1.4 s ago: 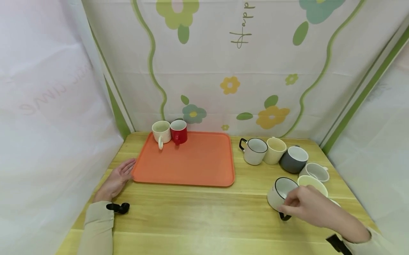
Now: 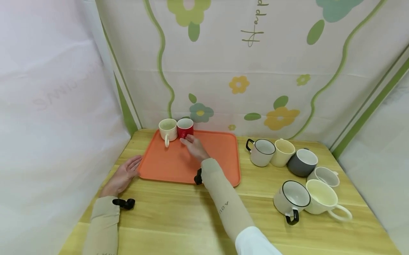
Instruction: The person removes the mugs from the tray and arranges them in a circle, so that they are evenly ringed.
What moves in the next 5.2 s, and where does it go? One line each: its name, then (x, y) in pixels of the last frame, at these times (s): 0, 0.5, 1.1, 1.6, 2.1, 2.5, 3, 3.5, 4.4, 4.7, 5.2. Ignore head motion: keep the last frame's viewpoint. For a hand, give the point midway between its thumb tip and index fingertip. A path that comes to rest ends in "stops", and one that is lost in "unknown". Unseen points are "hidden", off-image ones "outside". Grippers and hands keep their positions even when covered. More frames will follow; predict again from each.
red mug: (185, 128) (185, 140) (189, 161) (218, 159) (252, 173) (264, 180) (268, 183) stops
right hand: (183, 136) (184, 146) (194, 162) (219, 169) (248, 185) (259, 190) (262, 192) (263, 193) (265, 196) (262, 192) (215, 169)

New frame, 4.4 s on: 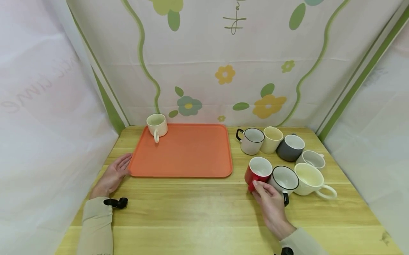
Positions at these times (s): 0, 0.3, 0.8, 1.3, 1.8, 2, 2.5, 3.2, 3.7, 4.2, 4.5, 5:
small cream mug: (157, 125) (157, 125) (157, 125) (157, 125) (157, 125) (157, 125) (155, 146) (198, 145) (233, 146) (244, 150) stops
right hand: (256, 184) (252, 181) (204, 162) (170, 148) (152, 141) (148, 141) (151, 157) (180, 152) (209, 146) (222, 148) (224, 149) (225, 151)

